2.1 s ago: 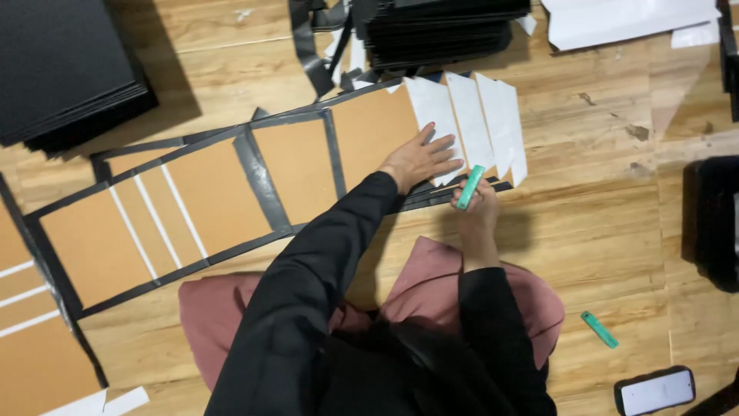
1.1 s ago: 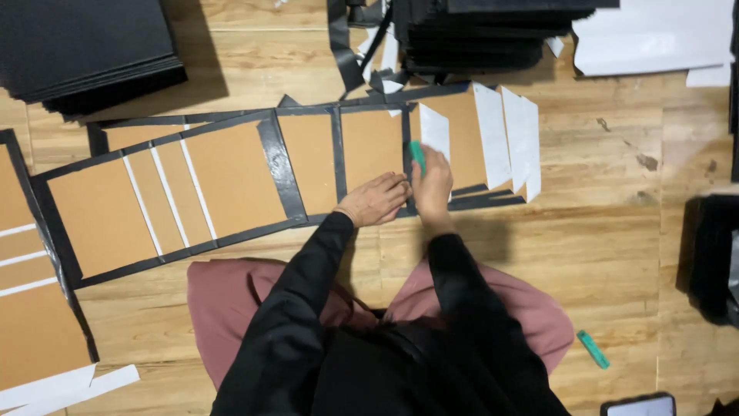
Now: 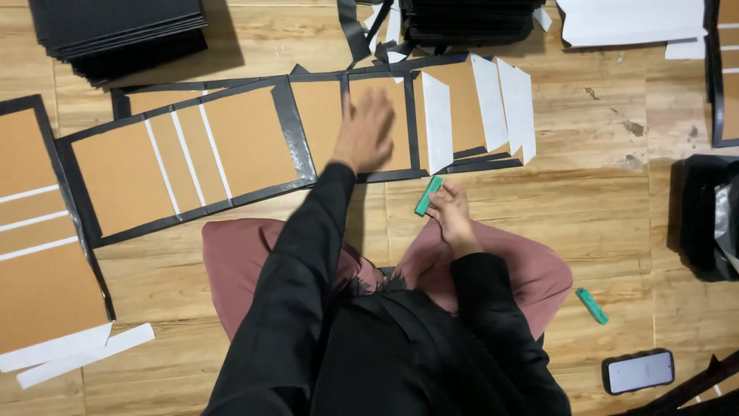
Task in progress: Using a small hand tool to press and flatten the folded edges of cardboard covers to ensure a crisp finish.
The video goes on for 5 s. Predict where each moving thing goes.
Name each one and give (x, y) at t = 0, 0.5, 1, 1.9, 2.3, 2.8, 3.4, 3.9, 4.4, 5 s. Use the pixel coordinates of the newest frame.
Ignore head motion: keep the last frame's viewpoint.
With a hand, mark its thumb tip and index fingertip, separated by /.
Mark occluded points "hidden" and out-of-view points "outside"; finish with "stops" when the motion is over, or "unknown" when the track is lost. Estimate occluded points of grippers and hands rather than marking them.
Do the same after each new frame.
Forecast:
green hand tool: (428, 195) (426, 188) (415, 240) (415, 240) (415, 240) (411, 228) (428, 204) (435, 195) (436, 189) (405, 108)
black-edged cardboard cover: (381, 127) (386, 148) (383, 142) (383, 142) (378, 147) (381, 128) (365, 126) (339, 117) stops
black-edged cardboard cover: (432, 122) (432, 122) (432, 122) (432, 122) (432, 122) (432, 122) (418, 136) (388, 137) (374, 123) (373, 120)
left hand: (390, 139)/(393, 104) (410, 107)/(392, 80) (392, 215)/(390, 187) (389, 251)/(408, 216) (402, 241)/(400, 201) (398, 197)/(423, 170) (387, 189)/(406, 165) (347, 182)/(354, 159) (388, 172)/(414, 156) (392, 164)/(397, 157)
right hand: (430, 195)/(445, 184) (435, 183)/(429, 181) (426, 172)/(425, 173) (440, 15)/(434, 6) (347, 83)/(359, 85) (406, 237)/(413, 222) (414, 189)/(417, 197) (424, 190)/(427, 191) (428, 189)/(432, 179) (404, 117)/(408, 105)

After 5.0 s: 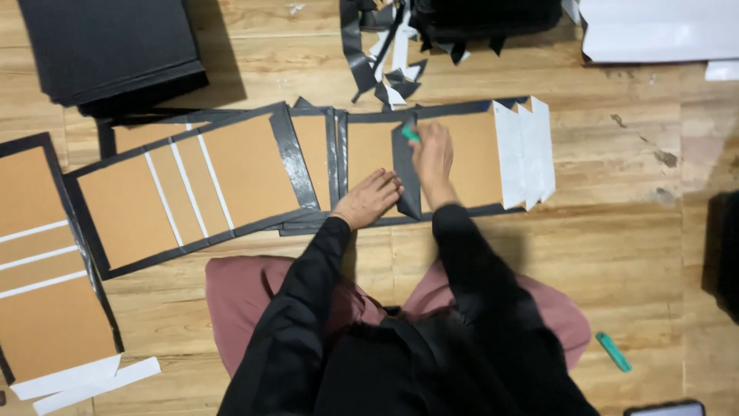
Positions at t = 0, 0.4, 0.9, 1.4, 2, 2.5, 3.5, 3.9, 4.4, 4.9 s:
green hand tool: (411, 135) (404, 194) (415, 145) (404, 234) (490, 223) (495, 216) (483, 215) (467, 166) (454, 163) (469, 185)
black-edged cardboard cover: (375, 153) (377, 149) (374, 148) (377, 150) (382, 158) (373, 156) (356, 167) stops
black-edged cardboard cover: (471, 158) (471, 158) (471, 158) (471, 158) (461, 163) (455, 166) (409, 160) stops
left hand: (395, 197)/(401, 189) (390, 190)/(391, 186) (391, 189)/(397, 178) (406, 184)/(429, 172) (397, 193)/(437, 182) (402, 189)/(413, 188) (426, 213)/(450, 183) (437, 212)/(445, 185) (433, 201)/(440, 187) (429, 203)/(437, 190)
right hand: (410, 144)/(414, 132) (401, 201)/(403, 188) (413, 153)/(419, 143) (398, 241)/(402, 227) (482, 207)/(490, 213) (473, 206)/(491, 210) (488, 214)/(480, 201) (460, 171)/(468, 156) (454, 172)/(458, 162) (463, 191)/(468, 180)

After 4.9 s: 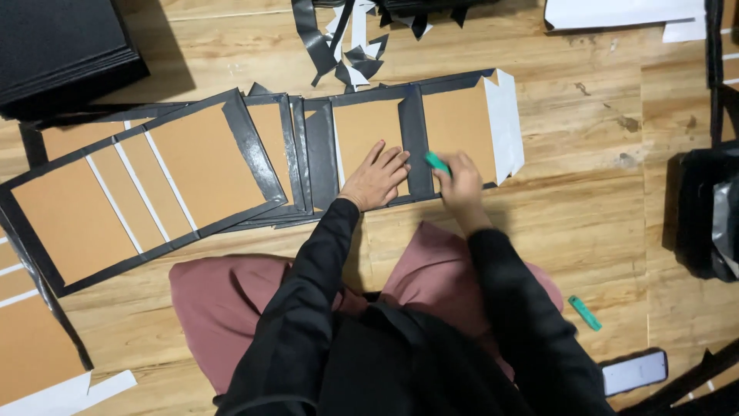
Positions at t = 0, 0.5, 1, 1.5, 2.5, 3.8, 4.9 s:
green hand tool: (438, 163) (401, 143) (471, 186) (489, 185) (489, 186) (428, 154) (424, 147)
black-edged cardboard cover: (372, 136) (367, 131) (371, 140) (355, 138) (334, 151) stops
black-edged cardboard cover: (460, 129) (460, 129) (460, 129) (425, 143) (388, 142) stops
left hand: (398, 184)/(405, 170) (393, 180)/(400, 164) (417, 173)/(430, 170) (387, 178)/(389, 178) (413, 195)/(437, 166) (415, 178)/(414, 172) (400, 175)/(400, 140)
right hand: (431, 169)/(436, 158) (405, 151)/(404, 139) (476, 187)/(473, 177) (467, 183)/(476, 185) (500, 178)/(482, 173) (421, 158)/(428, 147) (419, 156)/(426, 142)

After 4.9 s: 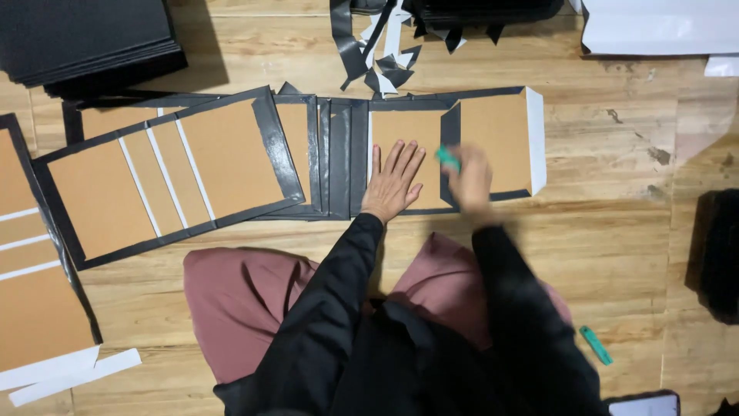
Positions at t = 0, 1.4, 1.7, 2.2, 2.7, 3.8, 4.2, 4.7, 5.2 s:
green hand tool: (448, 158) (502, 209) (501, 211) (482, 215) (512, 208) (469, 181) (455, 224) (488, 220) (464, 136)
black-edged cardboard cover: (410, 148) (369, 141) (365, 141) (359, 166) stops
black-edged cardboard cover: (497, 141) (443, 146) (437, 153) (427, 163) (417, 158) (415, 160) (411, 165) stops
left hand: (421, 184)/(425, 149) (373, 201)/(383, 190) (367, 208)/(372, 196) (484, 195)/(508, 194) (447, 213)/(476, 188) (446, 204)/(454, 191) (452, 203)/(454, 193) (397, 258)/(406, 227) (400, 256)/(407, 220)
right hand: (441, 167)/(450, 154) (476, 190)/(489, 199) (473, 198)/(491, 202) (463, 216)/(487, 201) (526, 206)/(507, 207) (460, 190)/(471, 175) (455, 231)/(461, 219) (486, 214)/(509, 201) (461, 141)/(470, 133)

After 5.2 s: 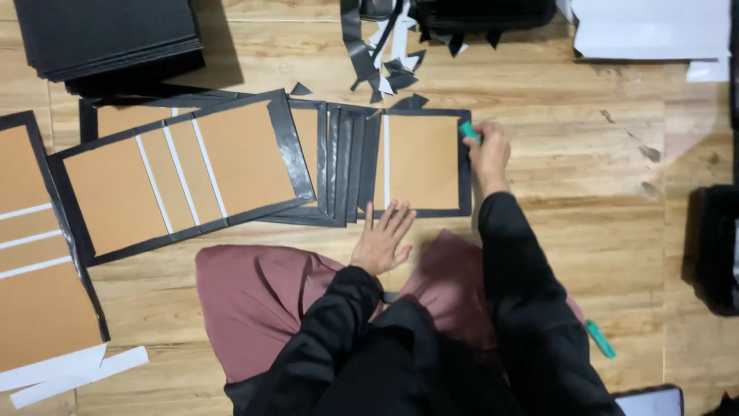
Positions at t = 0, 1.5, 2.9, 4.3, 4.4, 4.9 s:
green hand tool: (470, 133) (514, 250) stops
black-edged cardboard cover: (181, 174) (182, 179) (233, 166) (374, 177) (378, 177) (369, 183)
left hand: (410, 248)/(417, 212) (145, 227)/(115, 234) (106, 174)/(67, 184) (266, 178)/(248, 179) (275, 176)/(253, 176) (282, 175)/(262, 170)
right hand: (466, 139)/(475, 131) (323, 175)/(324, 165) (356, 157)/(391, 165) (477, 167)/(491, 182) (477, 164)/(493, 180) (463, 192)/(478, 188)

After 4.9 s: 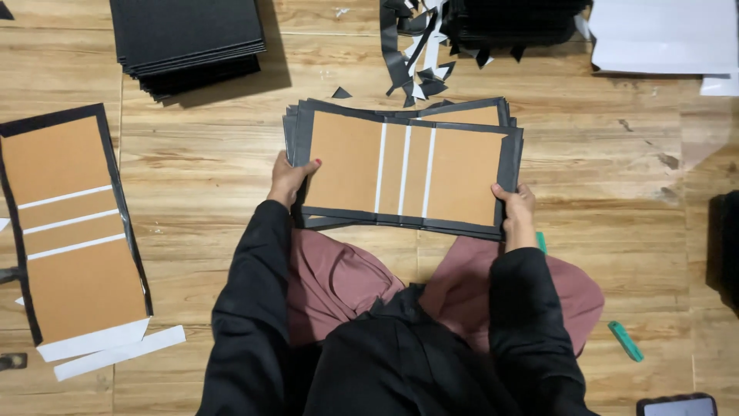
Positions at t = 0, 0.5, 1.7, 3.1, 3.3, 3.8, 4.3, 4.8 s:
black-edged cardboard cover: (405, 170) (405, 182) (389, 190) outside outside (179, 22) (173, 5) (181, 7)
left hand: (325, 161)/(306, 157) (282, 185)/(244, 149) (321, 198)/(323, 173) unknown
right hand: (490, 185)/(504, 183) (515, 210)/(548, 188) (495, 218)/(503, 210) (175, 33)/(108, 20) (190, 54)/(145, 38) (253, 39)/(266, 42) (253, 44)/(251, 24) (509, 199)/(511, 194)

